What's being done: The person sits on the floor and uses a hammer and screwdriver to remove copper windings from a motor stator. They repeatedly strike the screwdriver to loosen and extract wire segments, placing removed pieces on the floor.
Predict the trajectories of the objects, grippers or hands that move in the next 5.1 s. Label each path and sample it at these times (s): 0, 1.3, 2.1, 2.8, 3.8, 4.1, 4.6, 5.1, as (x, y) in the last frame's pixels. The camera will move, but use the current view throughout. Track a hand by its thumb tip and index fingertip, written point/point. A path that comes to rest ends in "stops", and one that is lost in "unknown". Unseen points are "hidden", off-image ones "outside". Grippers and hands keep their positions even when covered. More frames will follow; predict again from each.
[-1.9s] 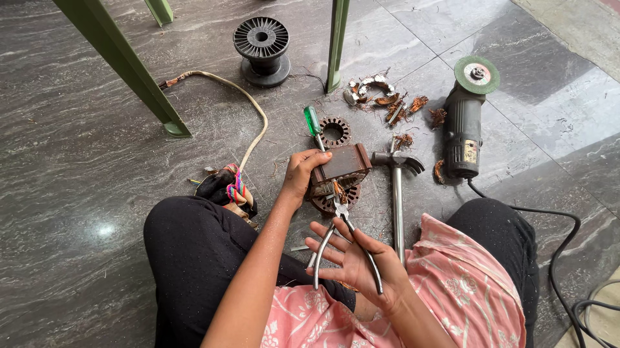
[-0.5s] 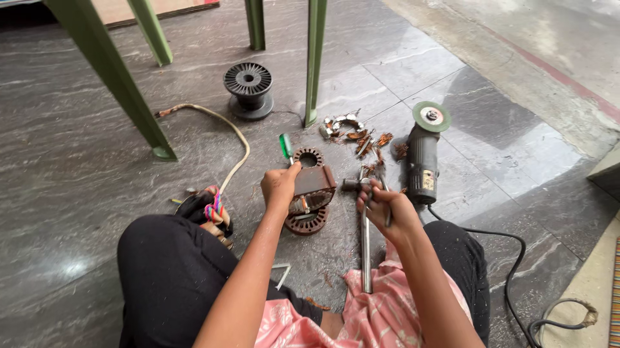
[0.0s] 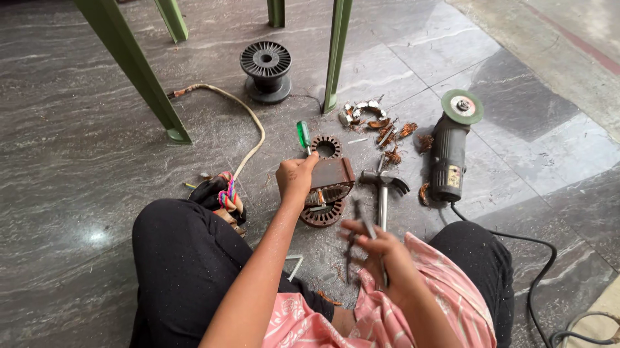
metal pliers: (363, 242) (342, 239) (336, 238) (331, 235) (326, 232) (326, 233) (328, 234) (331, 235)
right hand: (362, 238)/(348, 224) (347, 230)/(333, 236) (339, 248)/(321, 239) (340, 236)/(314, 227) (336, 225)/(321, 232) (337, 221)/(329, 239) (335, 224)/(331, 242) (338, 237)/(335, 251)

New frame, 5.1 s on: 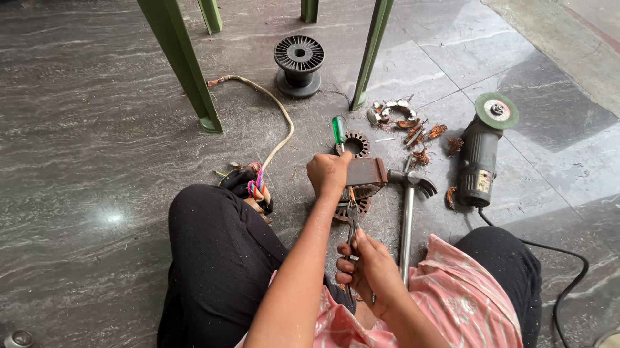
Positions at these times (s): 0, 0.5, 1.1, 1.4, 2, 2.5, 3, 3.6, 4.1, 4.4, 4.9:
metal pliers: (354, 235) (423, 230) (409, 208) (365, 228) (371, 186) (380, 211) (373, 205) (368, 185) (403, 213) (443, 187) (446, 197)
green-handled screwdriver: (340, 136) (335, 130) (333, 132) (335, 131) (336, 132) (336, 132) (336, 130) (336, 125) (335, 121) (335, 121) (342, 127)
narrow copper wire bundle: (351, 194) (419, 185) (420, 171) stops
right hand: (361, 237)/(357, 251) (432, 239)/(421, 251) (397, 224)/(393, 218) (370, 247)/(381, 232) (381, 209)/(394, 203) (388, 218)/(393, 211) (386, 218)/(394, 214) (380, 203)/(388, 198) (417, 223)/(426, 216) (444, 212)/(457, 202) (382, 168)/(368, 169)

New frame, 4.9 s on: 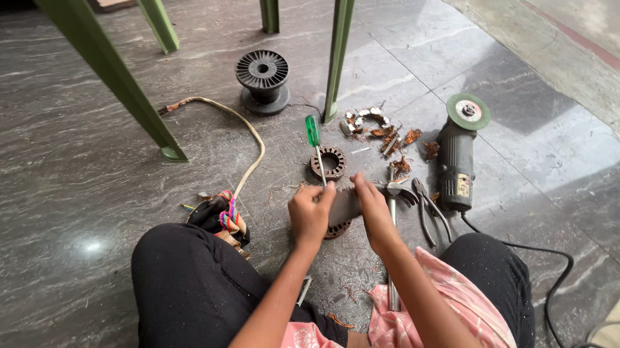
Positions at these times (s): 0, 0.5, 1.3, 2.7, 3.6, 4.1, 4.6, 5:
green-handled screwdriver: (316, 144) (343, 144) (332, 206) (361, 189) (329, 192) (279, 204) (284, 210) (298, 177)
rusty square motor stator with white insulation: (341, 205) (336, 181) (329, 196) (330, 203) (330, 202) stops
left hand: (330, 182)/(326, 191) (336, 188)/(328, 193) (345, 217)/(332, 204) (330, 218)/(339, 200) (323, 210)/(326, 202) (323, 203)/(325, 199) (324, 203)/(327, 198) (323, 208)/(324, 200)
right hand: (361, 181)/(348, 182) (361, 190)/(355, 173) (338, 224)/(331, 189) (361, 191)/(368, 171) (336, 230)/(344, 173) (346, 223)/(337, 203) (336, 224)/(333, 203) (329, 225)/(325, 192)

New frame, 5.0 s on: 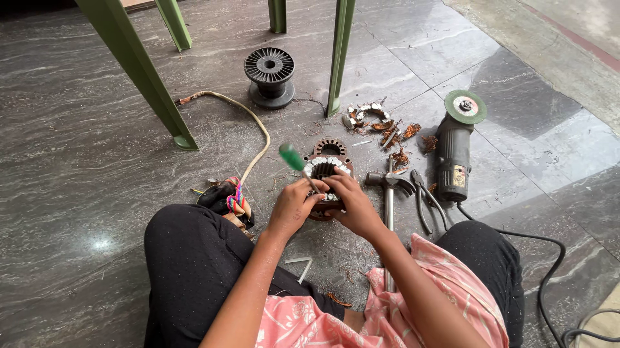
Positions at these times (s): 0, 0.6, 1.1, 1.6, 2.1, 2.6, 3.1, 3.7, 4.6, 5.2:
green-handled screwdriver: (299, 166) (326, 161) (332, 164) (329, 164) (332, 165) (340, 170) (336, 165) (338, 164) (334, 168) (332, 168)
steel claw hammer: (389, 208) (389, 208) (389, 208) (389, 208) (389, 208) (395, 199) (411, 172) (406, 157) (407, 166) (438, 122)
left hand: (322, 196)/(324, 188) (330, 194)/(330, 187) (331, 190)/(329, 180) (330, 189)/(328, 182) (331, 186)/(333, 180) (333, 187)/(336, 180) (333, 185)/(335, 178) (334, 186)/(335, 179) stops
right hand: (329, 213)/(325, 181) (326, 172)/(324, 161) (332, 175)/(327, 168) (329, 175)/(326, 167) (353, 171)/(349, 159) (375, 195)/(373, 197) (411, 208)/(415, 165) (408, 190)/(406, 140) (406, 194)/(405, 143) (435, 179)/(440, 121)

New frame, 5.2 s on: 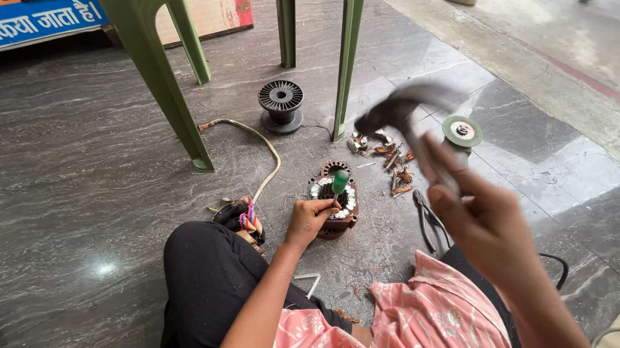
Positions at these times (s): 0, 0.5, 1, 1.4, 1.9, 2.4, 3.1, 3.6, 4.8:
green-handled screwdriver: (338, 189) (337, 189) (336, 193) (336, 190) (334, 192) (335, 191) (336, 163) (335, 157) (335, 155)
rusty square motor stator with white insulation: (334, 203) (334, 203) (334, 203) (333, 204) (333, 203) (332, 203) (333, 180) stops
steel claw hammer: (418, 145) (376, 197) (390, 182) (388, 177) (397, 183) (389, 173) (379, 139) (401, 185) (414, 196)
left hand: (336, 208)/(338, 203) (336, 209)/(338, 203) (335, 211)/(338, 204) (349, 205)/(347, 186) (319, 229)/(329, 205) (319, 232)/(325, 210) (326, 212)/(328, 185) (345, 196)/(340, 178) (348, 159)/(339, 155)
right hand: (431, 197)/(432, 145) (390, 214)/(381, 164) (384, 224)/(379, 174) (385, 222)/(383, 173) (386, 222)/(386, 174) (386, 217)/(387, 170) (380, 186)/(377, 137) (379, 176)/(376, 131) (379, 174)/(378, 127)

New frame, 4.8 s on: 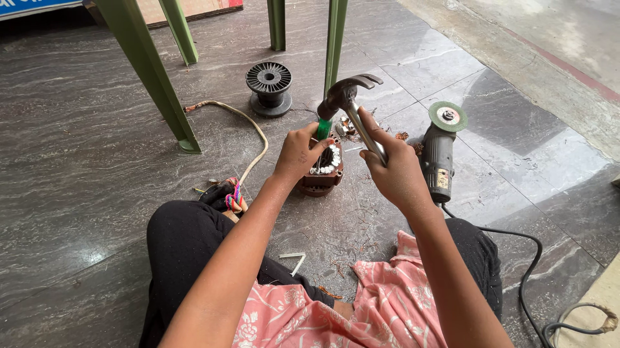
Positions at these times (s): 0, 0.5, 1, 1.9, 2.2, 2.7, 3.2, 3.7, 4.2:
steel claw hammer: (358, 122) (360, 125) (375, 103) (369, 129) (457, 32) (392, 59) (378, 96) (369, 121) (353, 130)
left hand: (334, 141)/(326, 137) (328, 151)/(326, 148) (327, 151)/(327, 148) (322, 153)/(322, 151) (324, 156)/(325, 152) (323, 157)/(325, 153) (323, 157)/(324, 153) (320, 158)/(321, 155) (318, 160)/(320, 157)
right hand: (362, 153)/(362, 105) (364, 157)/(364, 112) (377, 139)/(386, 91) (370, 158)/(369, 118) (443, 91)/(465, 33) (405, 107)/(405, 61) (385, 134)/(386, 92) (378, 155)/(377, 116) (355, 156)/(353, 114)

